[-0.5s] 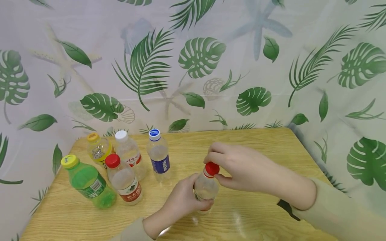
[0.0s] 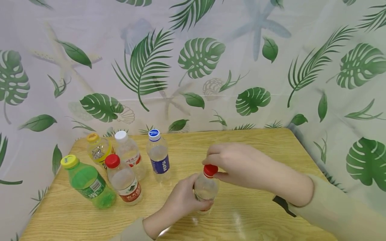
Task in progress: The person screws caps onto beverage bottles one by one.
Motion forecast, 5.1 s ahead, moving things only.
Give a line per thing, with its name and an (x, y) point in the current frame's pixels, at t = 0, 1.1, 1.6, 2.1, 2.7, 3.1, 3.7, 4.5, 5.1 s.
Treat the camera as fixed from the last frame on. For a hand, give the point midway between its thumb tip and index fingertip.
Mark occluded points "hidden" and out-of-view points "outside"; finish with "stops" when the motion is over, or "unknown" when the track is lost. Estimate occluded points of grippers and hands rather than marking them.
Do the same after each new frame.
red bottle cap: (210, 169) (211, 169) (212, 169) (213, 165) (212, 166) (211, 169) (210, 170) (192, 164) (180, 163)
clear plastic bottle with red label: (206, 189) (206, 189) (207, 190) (207, 187) (207, 187) (206, 189) (205, 190) (188, 183) (178, 183)
left hand: (216, 186) (216, 186) (216, 186) (217, 183) (217, 183) (217, 184) (215, 186) (199, 178) (189, 177)
right hand: (217, 169) (214, 170) (217, 171) (214, 166) (216, 167) (216, 169) (213, 170) (198, 162) (187, 161)

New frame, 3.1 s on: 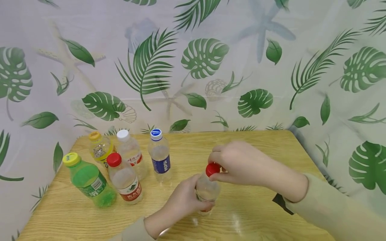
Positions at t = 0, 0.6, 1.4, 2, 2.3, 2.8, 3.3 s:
red bottle cap: (213, 169) (212, 170) (194, 165) (181, 163) (172, 163) (162, 161) (158, 160)
clear plastic bottle with red label: (207, 190) (207, 191) (190, 184) (179, 183) (173, 184) (165, 181) (160, 181)
left hand: (218, 185) (216, 187) (200, 179) (190, 177) (186, 178) (178, 174) (172, 172)
right hand: (218, 170) (215, 170) (200, 163) (188, 162) (180, 162) (170, 159) (166, 158)

